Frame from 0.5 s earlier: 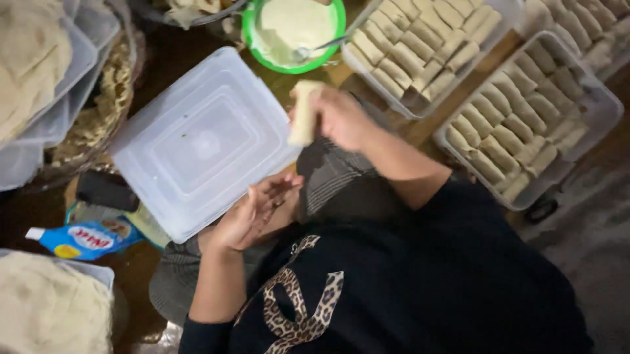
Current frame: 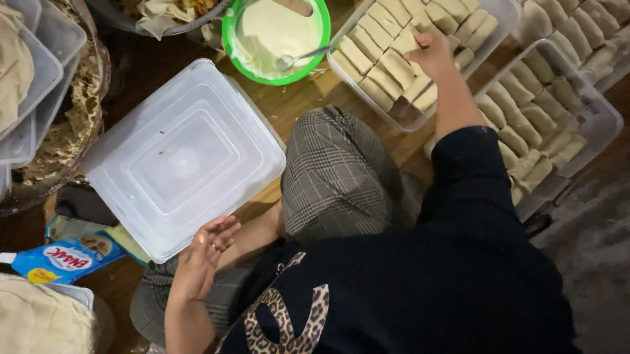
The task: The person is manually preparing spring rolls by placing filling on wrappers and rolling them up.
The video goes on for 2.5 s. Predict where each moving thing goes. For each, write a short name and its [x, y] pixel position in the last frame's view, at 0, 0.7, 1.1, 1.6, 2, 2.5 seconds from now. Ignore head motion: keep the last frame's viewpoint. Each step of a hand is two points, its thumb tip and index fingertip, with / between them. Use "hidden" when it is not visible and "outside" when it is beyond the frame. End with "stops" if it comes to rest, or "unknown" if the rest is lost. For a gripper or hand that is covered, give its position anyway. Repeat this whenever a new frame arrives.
rolled spring roll: [422, 31] [407, 55] hidden hidden hidden hidden
thin pale spring roll wrapper: [41, 319] [41, 319] [41, 319] [41, 319] [38, 339] [22, 340]
left hand: [202, 230]/[226, 218] [163, 222]/[185, 211] [68, 195]/[64, 187] outside outside outside
right hand: [406, 55]/[417, 38] [394, 60]/[407, 52] [298, 9]/outside [183, 139]/[179, 141] [222, 143]/[219, 147] [224, 141]/[219, 142]

